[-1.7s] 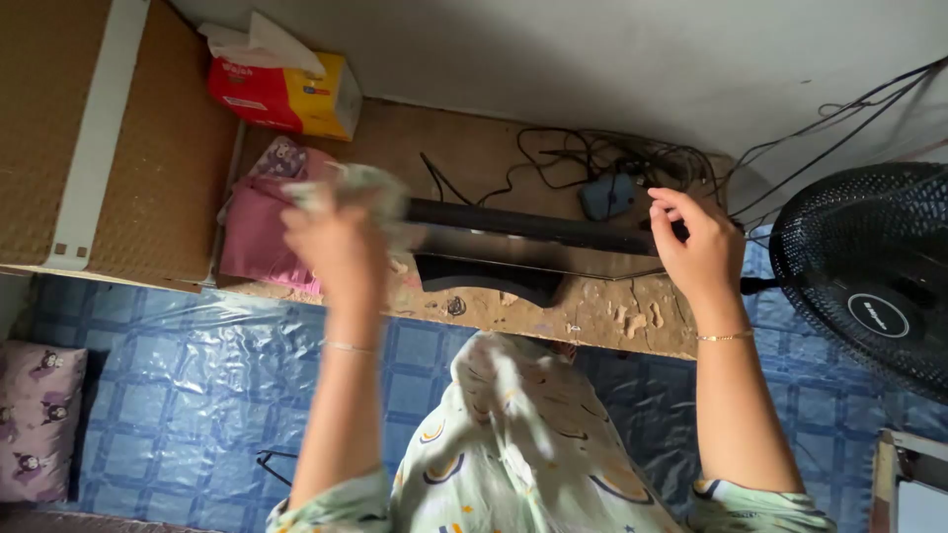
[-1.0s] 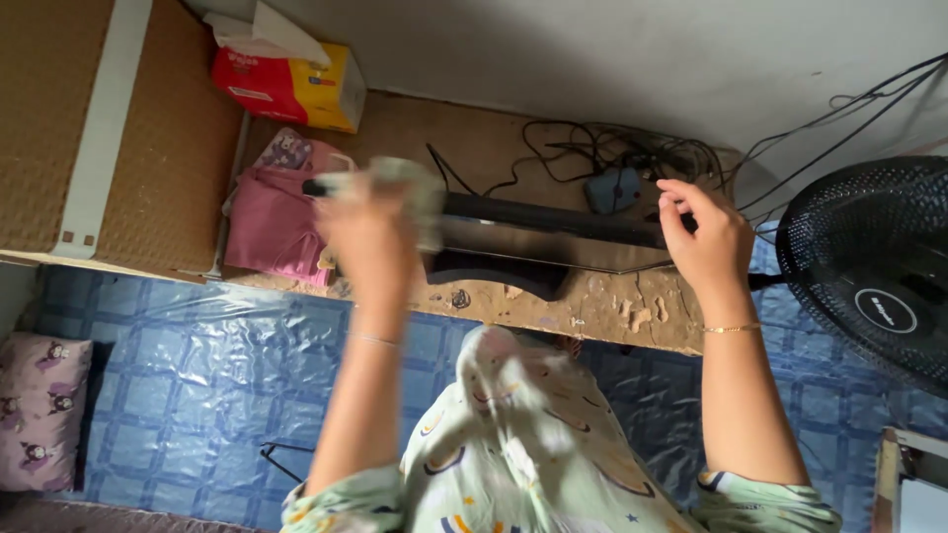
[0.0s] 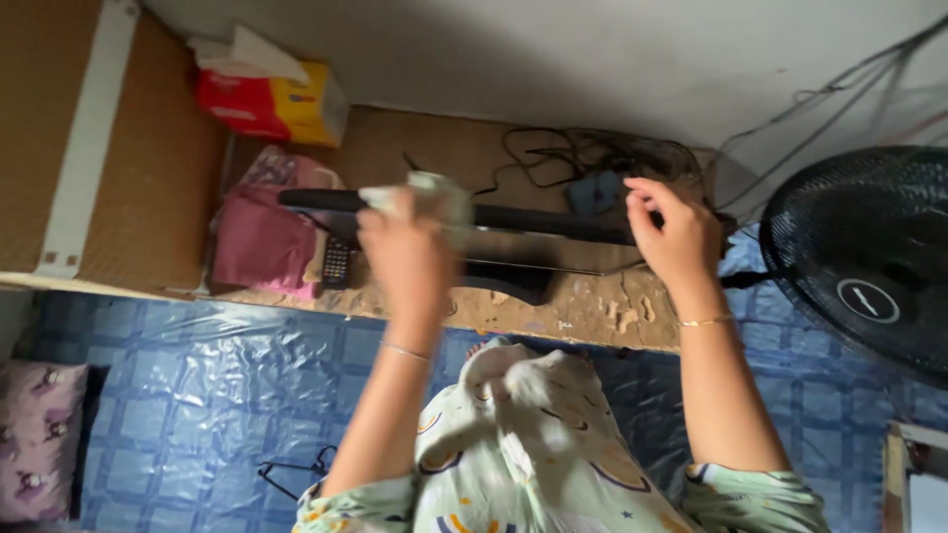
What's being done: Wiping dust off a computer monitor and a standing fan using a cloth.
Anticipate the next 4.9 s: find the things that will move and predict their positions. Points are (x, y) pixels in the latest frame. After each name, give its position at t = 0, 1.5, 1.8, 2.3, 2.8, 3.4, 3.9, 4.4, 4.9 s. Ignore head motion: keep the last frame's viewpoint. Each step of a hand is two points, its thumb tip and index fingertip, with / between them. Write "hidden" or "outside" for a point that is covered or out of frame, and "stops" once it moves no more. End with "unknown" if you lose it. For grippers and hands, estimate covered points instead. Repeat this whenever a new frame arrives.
pale green cloth: (430, 203) (675, 244) (702, 232) (703, 231) (710, 236) (701, 224) (704, 231) (696, 244) (673, 252)
left hand: (428, 230)/(433, 210) (644, 300)/(643, 265) (633, 294)/(643, 257) (631, 289)/(634, 262) (634, 290)/(642, 256) (631, 290)/(638, 256) (631, 284)/(634, 253) (632, 287)/(636, 255) (637, 295)/(639, 255)
right hand: (633, 198)/(633, 180) (691, 250)/(677, 234) (704, 231)/(703, 226) (694, 232)/(706, 226) (701, 247)/(698, 237) (697, 228)/(709, 221) (711, 251)/(686, 232) (718, 270)/(688, 239) (685, 271)/(669, 244)

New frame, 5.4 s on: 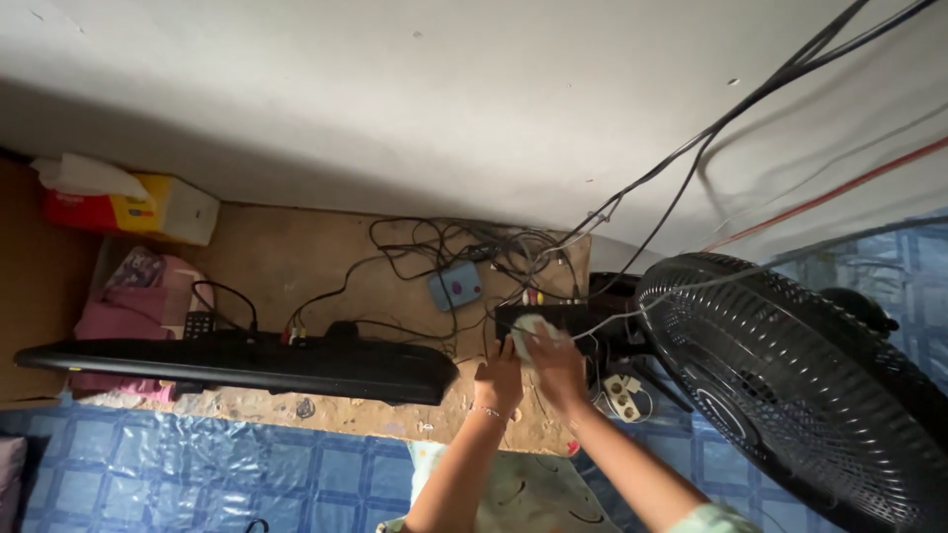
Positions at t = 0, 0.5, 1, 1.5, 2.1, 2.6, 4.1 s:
pale green cloth: (532, 332) (535, 322) (563, 320) (560, 318) (549, 325) (561, 320) (544, 353)
left hand: (513, 390)/(516, 346) (512, 383)/(515, 349) (512, 385)/(515, 348) (511, 386)/(516, 349) (509, 389)/(514, 352) (508, 388)/(516, 352) (518, 368)/(518, 346)
right hand: (531, 340)/(537, 321) (540, 329)/(532, 314) (558, 326)/(570, 316) (556, 330)/(551, 315) (564, 334)/(562, 324) (564, 337)/(566, 327) (539, 366)/(533, 348)

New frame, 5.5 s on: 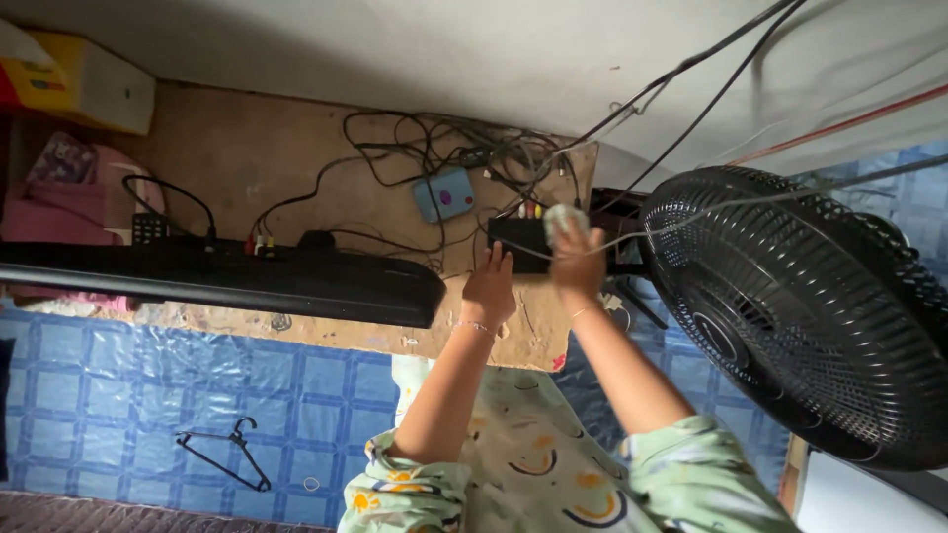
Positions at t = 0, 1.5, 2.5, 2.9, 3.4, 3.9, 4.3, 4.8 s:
pale green cloth: (563, 225) (574, 243) (541, 257) (534, 227) (561, 224) (555, 227) (506, 214) (547, 247)
right hand: (559, 239)/(547, 227) (577, 266)/(553, 242) (554, 276)/(532, 261) (559, 253)/(533, 228) (558, 241)/(552, 220) (559, 246)/(548, 228) (502, 239)/(485, 221) (540, 264)/(545, 250)

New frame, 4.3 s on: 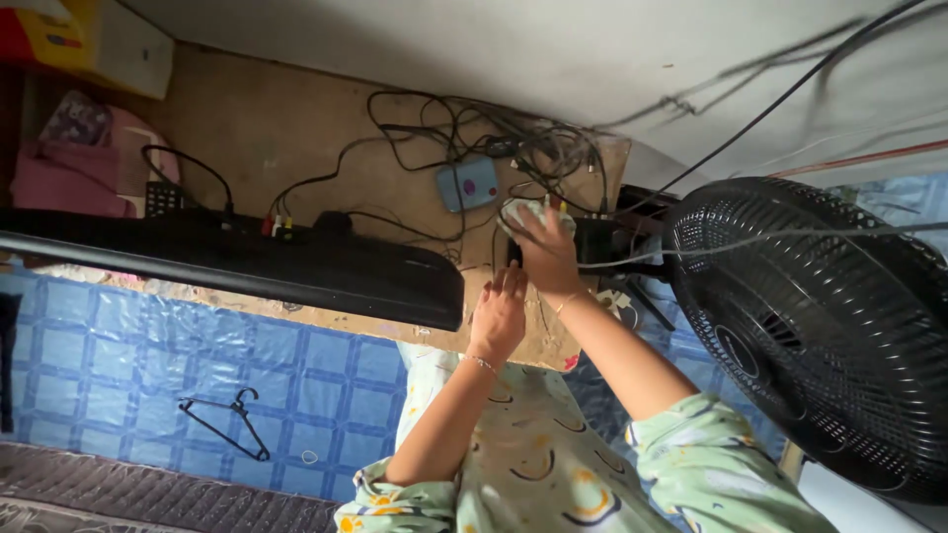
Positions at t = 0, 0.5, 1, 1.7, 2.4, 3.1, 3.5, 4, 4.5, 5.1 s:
pale green cloth: (527, 218) (566, 254) (595, 240) (534, 243) (569, 274) (587, 242) (567, 272) (558, 271) (523, 225) (555, 275)
right hand: (521, 244)/(506, 224) (557, 271)/(564, 256) (592, 258)/(586, 240) (534, 257)/(529, 235) (583, 301)/(551, 275) (584, 265)/(568, 248) (582, 304)/(552, 274) (568, 291)/(552, 266) (521, 250)/(506, 232) (564, 302)/(548, 284)

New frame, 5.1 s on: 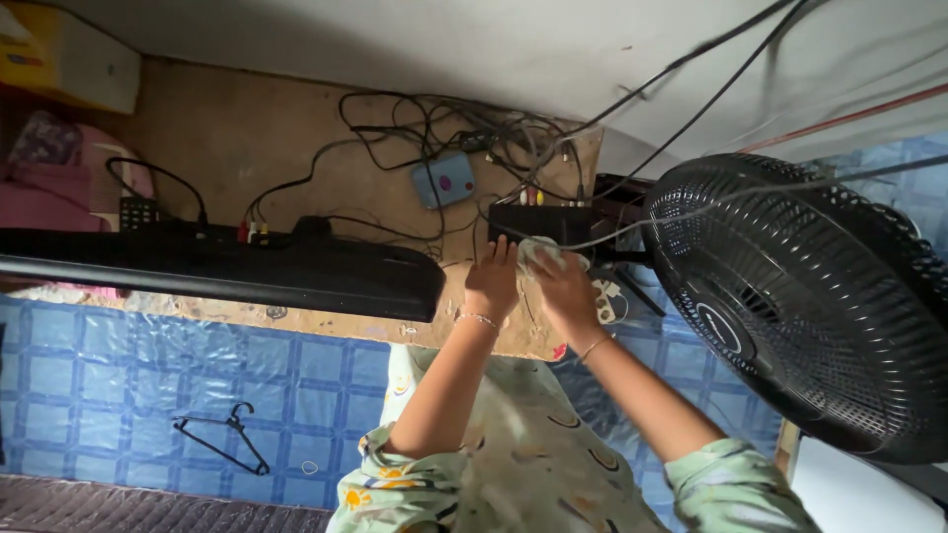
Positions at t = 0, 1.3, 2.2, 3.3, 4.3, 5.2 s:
pale green cloth: (541, 253) (574, 220) (539, 240) (571, 246) (526, 219) (555, 231)
right hand: (551, 280)/(535, 263) (580, 241)/(558, 225) (541, 260)/(525, 247) (555, 263)/(541, 255) (532, 245)/(525, 229) (558, 249)/(554, 230)

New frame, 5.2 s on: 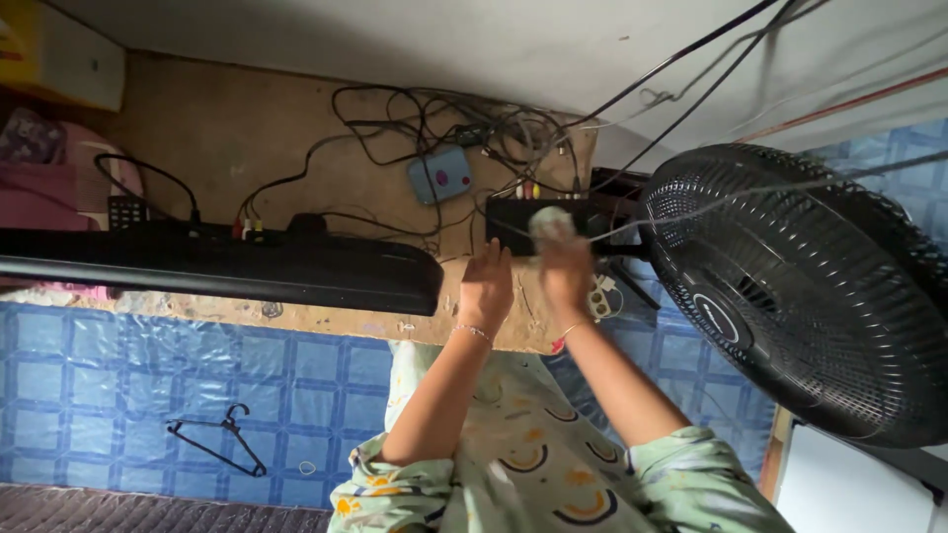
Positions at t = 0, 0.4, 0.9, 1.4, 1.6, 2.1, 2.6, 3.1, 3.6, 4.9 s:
pale green cloth: (551, 225) (578, 228) (569, 234) (578, 216) (563, 208) (579, 206) (579, 209) (594, 246) (649, 392) outside
left hand: (502, 273)/(505, 248) (501, 235)/(508, 206) (495, 232)/(503, 203) (499, 244)/(505, 216) (505, 271)/(511, 241) (502, 275)/(511, 244) (501, 276)/(512, 243) (506, 259)/(510, 244) (503, 282)/(520, 250) (931, 299)/(946, 278)
right hand: (554, 243)/(550, 224) (564, 251)/(577, 212) (564, 265)/(550, 240) (566, 247)/(560, 219) (566, 233)/(561, 200) (581, 225)/(567, 203) (583, 235)/(572, 212) (590, 271)/(588, 245) (651, 399)/(666, 383) (918, 368)/outside

